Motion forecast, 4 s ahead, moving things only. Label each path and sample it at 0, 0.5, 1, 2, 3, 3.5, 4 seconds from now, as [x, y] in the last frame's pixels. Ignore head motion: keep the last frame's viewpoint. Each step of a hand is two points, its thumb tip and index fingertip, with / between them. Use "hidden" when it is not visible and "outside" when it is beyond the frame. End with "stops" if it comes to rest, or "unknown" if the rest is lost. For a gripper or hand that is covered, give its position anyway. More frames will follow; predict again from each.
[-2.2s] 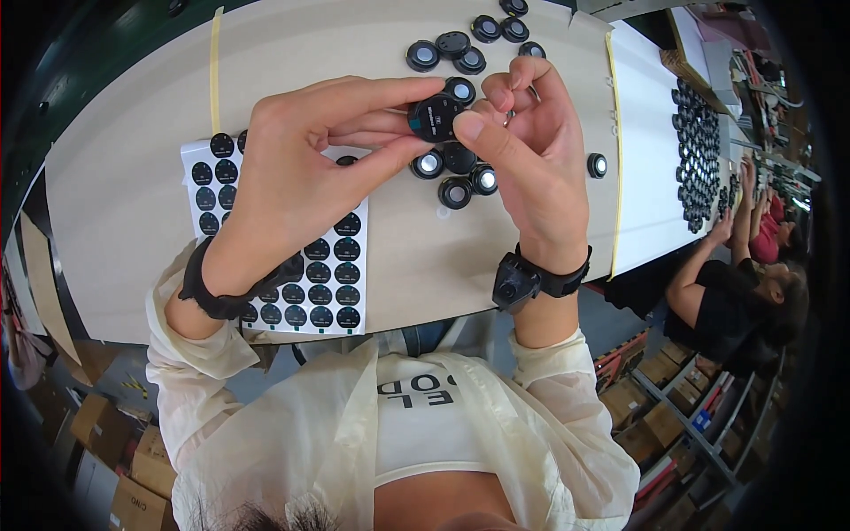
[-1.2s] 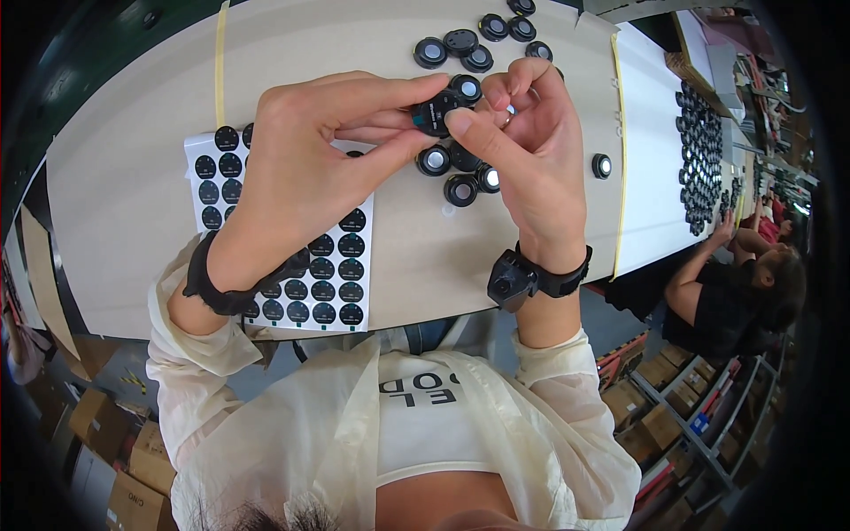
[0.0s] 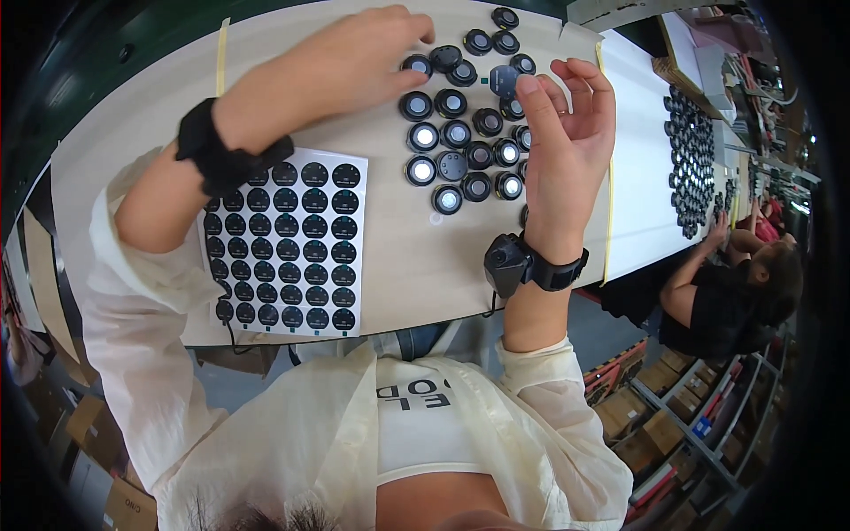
round black plastic cap: [416, 69] [415, 106] [415, 120] [414, 122] [405, 109] hidden hidden
round black sticker: [503, 81] [470, 109] [431, 123] [424, 122] [407, 109] hidden hidden
round black sticker: hidden hidden hidden [246, 154] [246, 154] [246, 154] [320, 172]
round black sticker: [222, 154] [222, 154] [222, 154] [222, 154] [222, 154] [222, 154] [285, 154]
left hand: [409, 69]/[425, 36] [403, 119]/[428, 82] [406, 159]/[407, 88] [401, 151]/[404, 92] [387, 121]/[395, 92] [240, 17]/outside [265, 164]/[267, 129]
right hand: [522, 85]/[564, 59] [496, 115]/[543, 67] [452, 130]/[511, 70] [445, 125]/[495, 68] [430, 114]/[483, 71] [375, 168]/[381, 107] [379, 210]/[360, 120]

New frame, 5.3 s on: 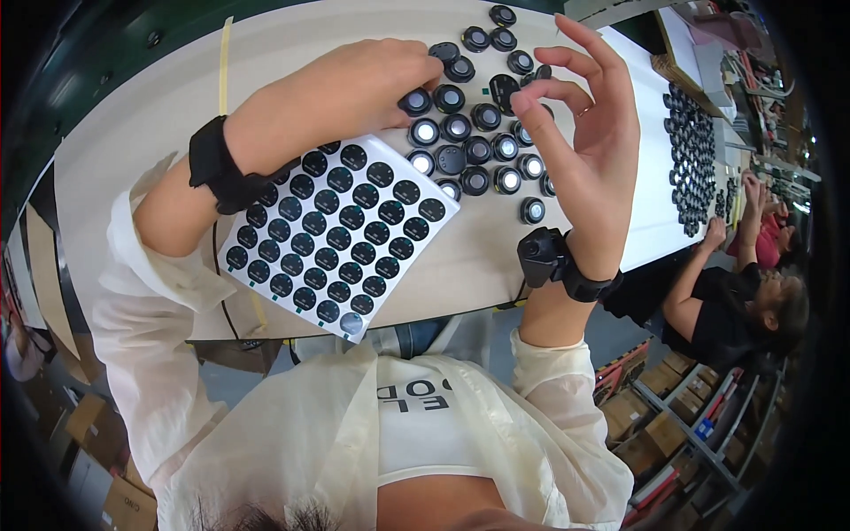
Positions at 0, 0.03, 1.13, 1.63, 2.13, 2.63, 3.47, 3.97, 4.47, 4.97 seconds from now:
round black plastic cap: [445, 53] [445, 53] [445, 53] [445, 53] [445, 53] [445, 53] [445, 53] [411, 95] [416, 82] [421, 110]
round black sticker: [505, 92] [507, 92] [420, 110] [419, 111] [409, 104] hidden hidden hidden hidden hidden
round black sticker: [538, 76] [540, 75] [438, 73] [435, 77] [423, 80] [497, 68] [495, 77] [504, 81] [470, 91] [438, 112]
left hand: [409, 95]/[430, 75] [409, 96]/[432, 77] [405, 148]/[416, 78] [401, 145]/[413, 83] [401, 131]/[407, 83] outside [401, 66]/[425, 51] [426, 101]/[445, 70] [425, 116]/[445, 63] [408, 144]/[418, 79]
right hand: [514, 102]/[570, 22] [515, 101]/[571, 22] [455, 116]/[512, 40] [440, 116]/[499, 47] [422, 113]/[469, 53] [509, 78]/[565, 39] [514, 90]/[556, 49] [520, 82]/[555, 49] [489, 103]/[537, 48] [463, 115]/[512, 49]

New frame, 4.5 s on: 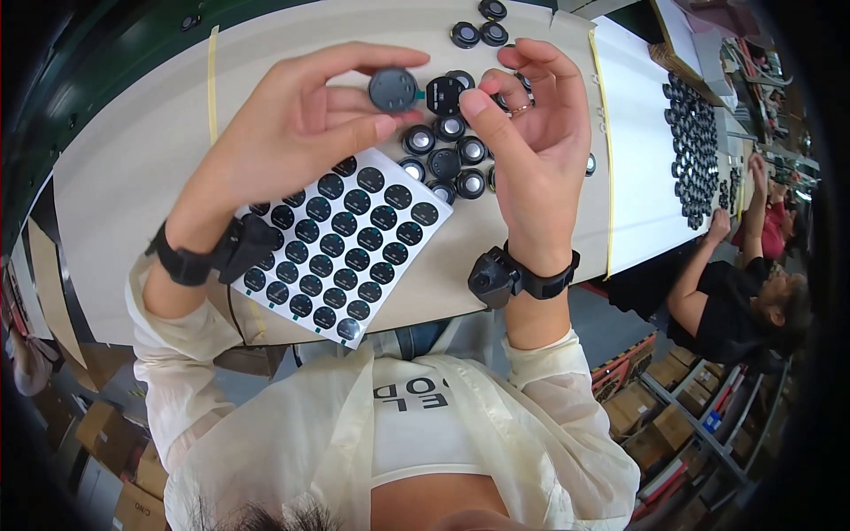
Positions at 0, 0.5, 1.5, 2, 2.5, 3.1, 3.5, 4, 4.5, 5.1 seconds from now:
white sheet of round black stickers: [332, 239] [332, 239] [332, 239] [332, 239] [332, 239] [343, 218] [352, 222] [352, 226] [352, 232] [359, 238]
round black plastic cap: [392, 89] [391, 117] [395, 118] [391, 114] hidden hidden hidden hidden hidden hidden
round black sticker: [445, 96] [416, 120] [410, 116] [403, 114] hidden hidden hidden hidden hidden hidden
round black sticker: [343, 163] [343, 163] [343, 163] [343, 163] [343, 163] [370, 155] [412, 158] [400, 208] [402, 199] [421, 169]
round black sticker: [316, 149] [316, 149] [316, 149] [316, 149] [316, 149] [331, 145] [381, 130] [383, 131] [438, 111] [446, 91]
round black sticker: [290, 135] [290, 135] [290, 135] [290, 135] [290, 135] [289, 135] [348, 101] [353, 104] [357, 114] hidden
left hand: [402, 124]/[421, 67] [388, 152]/[394, 85] [401, 143]/[398, 89] [388, 139]/[394, 89] [285, 20]/outside [302, 142]/[311, 110] [342, 128]/[336, 136] [348, 132]/[333, 138] [355, 140]/[340, 154] [354, 145]/[342, 167]
right hand: [468, 105]/[517, 43] [440, 121]/[489, 47] [432, 118]/[479, 49] [425, 119]/[471, 55] [398, 151]/[418, 75] [414, 187]/[407, 86] [437, 187]/[435, 88] [436, 208]/[476, 59] [403, 145]/[485, 20] [439, 172]/[466, 59]

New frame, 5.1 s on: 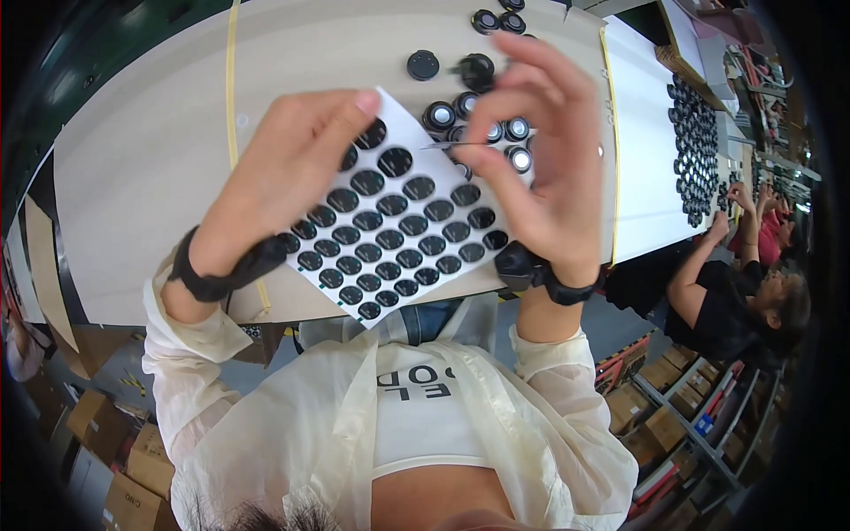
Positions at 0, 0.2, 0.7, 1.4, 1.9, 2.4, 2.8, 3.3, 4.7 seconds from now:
round black plastic cap: [422, 64] [422, 64] [407, 76] [404, 109] [424, 101] [422, 103] [415, 103] [394, 53] hidden
round black plastic cap: [438, 115] [438, 115] [438, 115] [438, 115] [438, 115] [438, 115] [438, 115] [438, 115] [427, 92]
round black sticker: [446, 145] [539, 84] [486, 72] [463, 99] [430, 102] [427, 104] [418, 104] [393, 53] hidden
round black sticker: [475, 70] [563, 48] [512, 31] [466, 42] [448, 47] [444, 54] [442, 62] hidden [465, 95]
left hand: [379, 119]/[362, 142] [370, 67]/[355, 68] [399, 96]/[430, 61] [411, 141]/[423, 80] [420, 128]/[418, 67] [408, 128]/[416, 72] [406, 121]/[412, 78] [350, 50]/[366, 26] [410, 122]/[422, 61]
right hand: [466, 147]/[500, 41] [538, 112]/[600, 23] [503, 87]/[533, 27] [474, 103]/[498, 40] [454, 106]/[492, 70] [446, 108]/[491, 82] [432, 112]/[486, 95] [444, 98]/[498, 60] [485, 107]/[522, 40]

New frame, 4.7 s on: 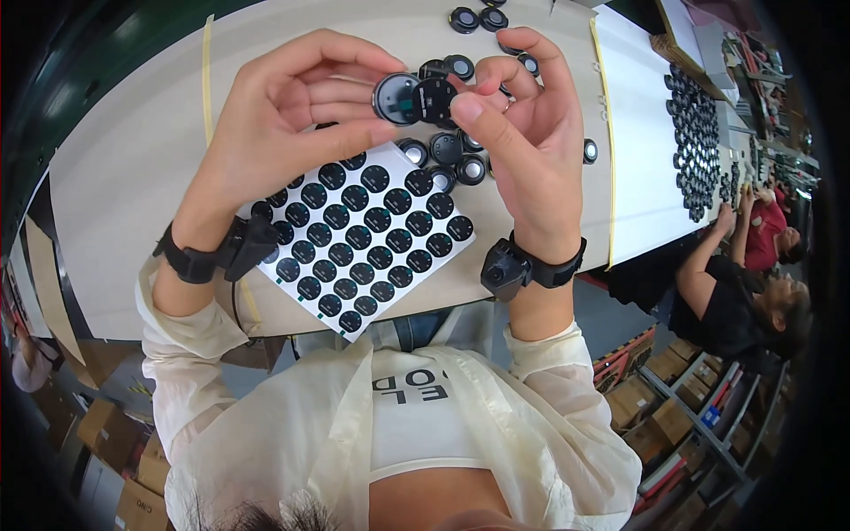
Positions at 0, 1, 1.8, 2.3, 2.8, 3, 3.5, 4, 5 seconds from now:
round black plastic cap: [449, 112] [449, 112] [449, 112] [449, 112] [449, 112] [449, 109] [409, 80] [411, 102] [407, 100]
round black sticker: [436, 100] [411, 101] [406, 100] hidden hidden hidden hidden hidden hidden
round black sticker: [434, 72] [422, 76] [418, 81] [451, 63] [529, 62] [521, 60] [463, 88] [428, 105] [411, 100]
right hand: [458, 110]/[498, 35] [438, 111]/[482, 45] [425, 110]/[467, 54] [451, 84]/[502, 36] [538, 69]/[584, 43] [530, 64]/[576, 37] [491, 95]/[536, 39] [450, 112]/[498, 55] [433, 105]/[486, 59]

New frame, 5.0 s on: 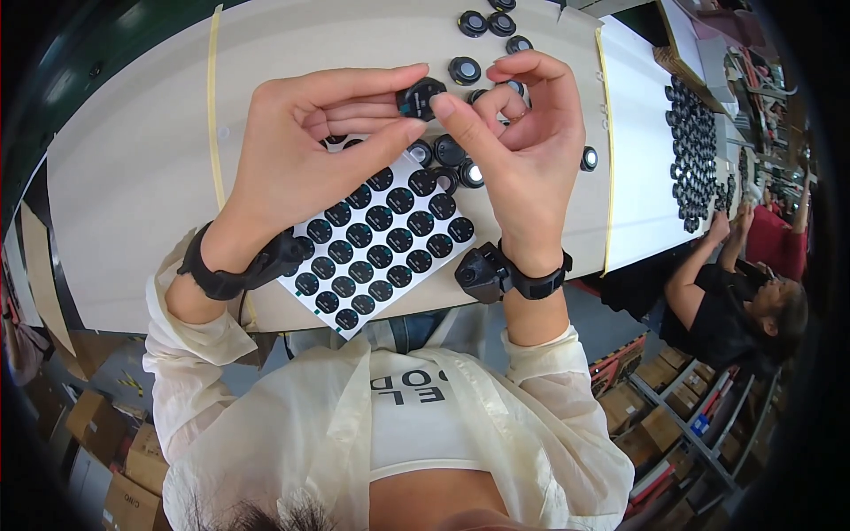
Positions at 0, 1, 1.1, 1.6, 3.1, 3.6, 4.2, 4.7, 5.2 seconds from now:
white sheet of round black stickers: [348, 223] [351, 227] [352, 228] [345, 224] [323, 217] [326, 225] stops
round black plastic cap: [418, 153] [418, 153] [418, 153] [418, 153] [418, 153] [429, 124] [419, 93] [428, 104] [432, 110]
round black sticker: hidden [423, 180] [421, 178] [482, 149] [538, 173] [536, 142] [463, 81] [448, 113] [441, 112]
round black sticker: hidden hidden hidden [442, 180] [571, 132] [580, 108] [483, 54] [450, 66] [451, 72]
left hand: [401, 126]/[414, 73] [390, 161]/[415, 133] [386, 154]/[403, 133] [372, 147]/[375, 143] [356, 126]/[366, 118] [408, 136]/[435, 116] [403, 122]/[406, 51] [410, 139]/[418, 69] [409, 140]/[425, 74]
right hand: [446, 106]/[499, 64] [432, 183]/[438, 127] [429, 183]/[435, 125] [479, 217]/[553, 151] [534, 215]/[571, 158] [543, 170]/[581, 127] [491, 125]/[546, 39] [477, 115]/[499, 64] [474, 115]/[502, 80]

